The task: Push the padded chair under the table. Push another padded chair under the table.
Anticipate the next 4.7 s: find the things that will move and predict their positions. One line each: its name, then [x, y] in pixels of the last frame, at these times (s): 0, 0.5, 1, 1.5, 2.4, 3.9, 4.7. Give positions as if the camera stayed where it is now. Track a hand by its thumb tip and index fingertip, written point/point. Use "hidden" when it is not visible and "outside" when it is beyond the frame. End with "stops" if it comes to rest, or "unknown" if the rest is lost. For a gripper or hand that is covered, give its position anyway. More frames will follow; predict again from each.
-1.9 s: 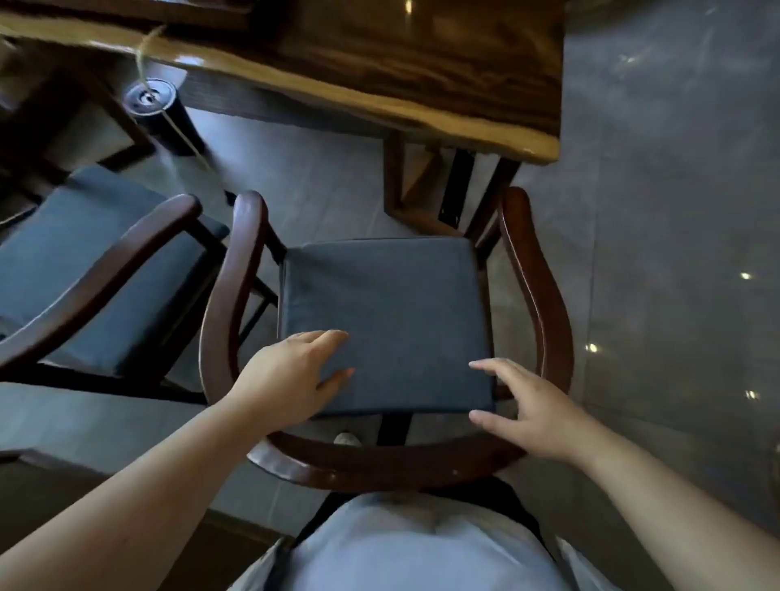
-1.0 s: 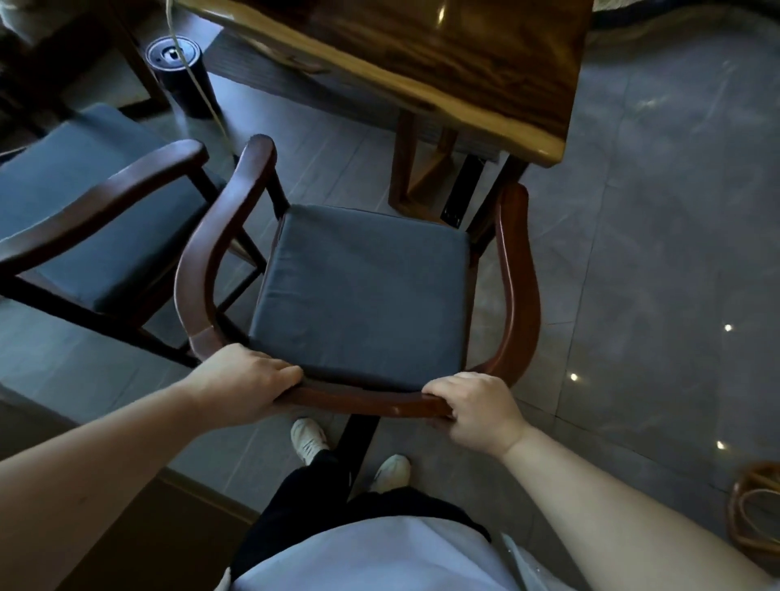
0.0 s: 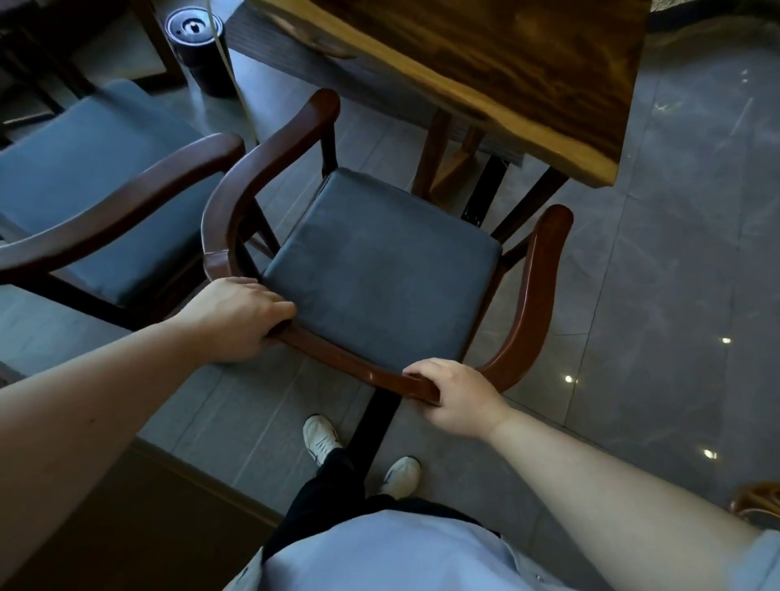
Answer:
padded wooden armchair: [383, 271] [379, 271] [401, 265] [406, 262] [392, 241] [364, 197] [364, 197]
left hand: [278, 340]/[280, 327] [347, 371]/[340, 354] [385, 361]/[376, 347] [411, 360]/[396, 347] [338, 303]/[334, 284] [33, 255]/outside outside
right hand: [413, 402]/[404, 374] [471, 407]/[469, 387] [507, 383]/[502, 369] [519, 377]/[512, 362] [409, 339]/[415, 326] [185, 244]/[160, 181] [64, 239]/[40, 201]

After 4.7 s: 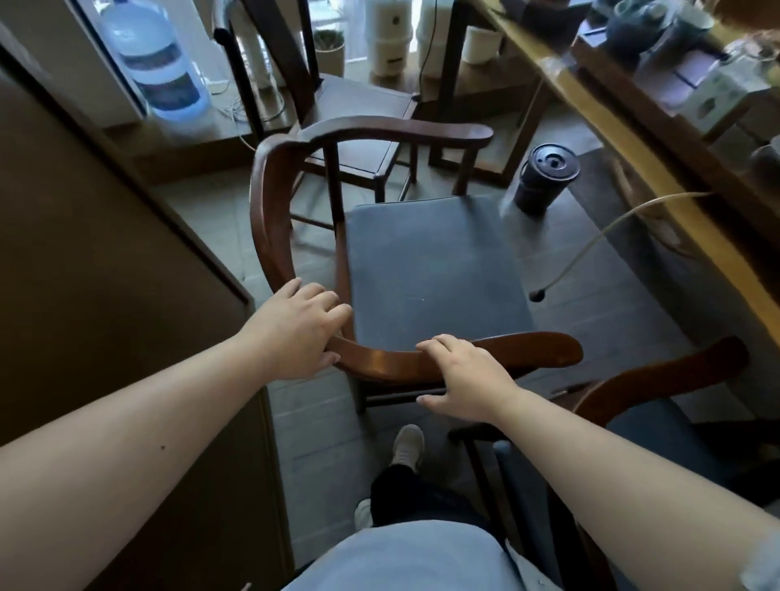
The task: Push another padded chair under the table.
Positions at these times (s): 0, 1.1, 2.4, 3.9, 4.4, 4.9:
padded wooden armchair: [427, 274] [429, 284] [457, 290] [470, 283] [484, 285] [485, 280]
left hand: [341, 359]/[349, 310] [280, 295]/[286, 282] [327, 278]/[346, 267] [365, 277]/[365, 263] [377, 267]/[379, 251] [378, 267]/[393, 254]
right hand: [415, 398]/[419, 344] [365, 384]/[390, 364] [382, 353]/[404, 334] [444, 386]/[451, 380] [443, 380]/[452, 375] [435, 373]/[449, 360]

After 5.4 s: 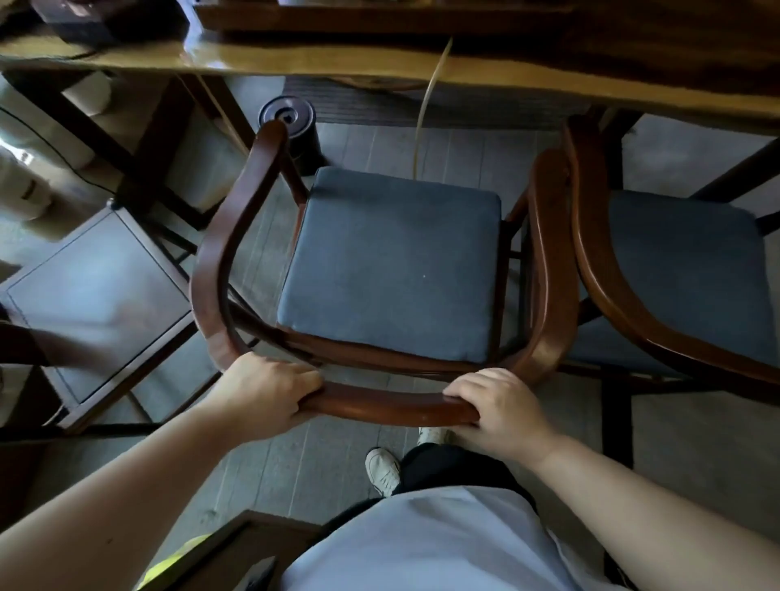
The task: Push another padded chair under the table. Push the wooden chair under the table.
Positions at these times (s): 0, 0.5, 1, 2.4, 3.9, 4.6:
padded wooden armchair: [390, 268] [370, 244] [369, 240] [366, 221] [413, 213] [413, 213]
left hand: [313, 410]/[310, 393] [309, 384]/[299, 368] [322, 379]/[311, 357] [348, 329]/[335, 313] outside outside
right hand: [446, 423]/[448, 397] [437, 389]/[442, 369] [455, 379]/[458, 352] [467, 340]/[464, 315] [136, 317]/[102, 259] outside

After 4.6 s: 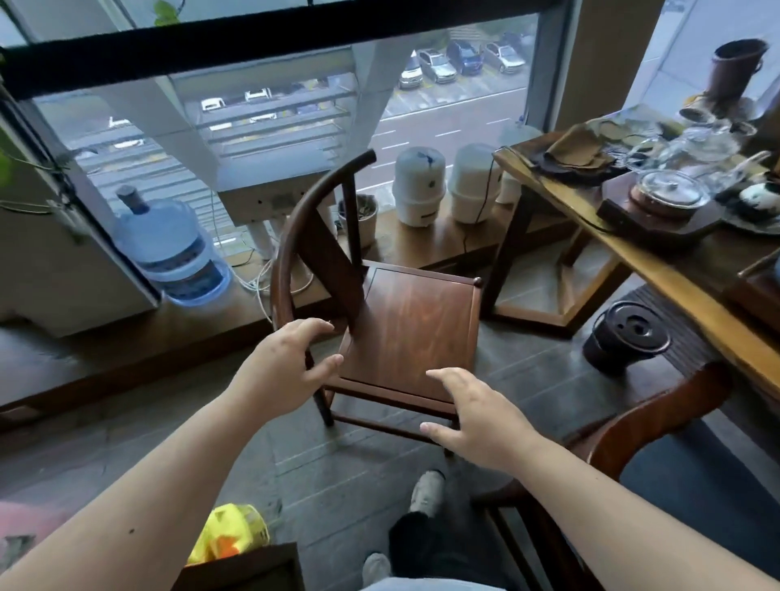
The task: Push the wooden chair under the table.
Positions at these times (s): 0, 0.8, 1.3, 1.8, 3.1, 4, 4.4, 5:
wooden chair with curved back: [396, 323] [396, 323] [410, 337] [414, 346] [458, 375] [474, 388] [488, 371] [505, 368]
left hand: [340, 357]/[333, 327] [270, 284]/[280, 252] [267, 278]/[293, 265] [280, 282]/[302, 271] [338, 306]/[374, 291] [376, 315]/[381, 314] [386, 287]/[394, 290] [417, 281]/[423, 283]
right hand: [418, 422]/[425, 366] [308, 305]/[313, 282] [264, 303]/[287, 299] [264, 304]/[280, 304] [374, 391]/[389, 386] [436, 417]/[436, 406] [432, 382]/[437, 372] [476, 375]/[476, 364]

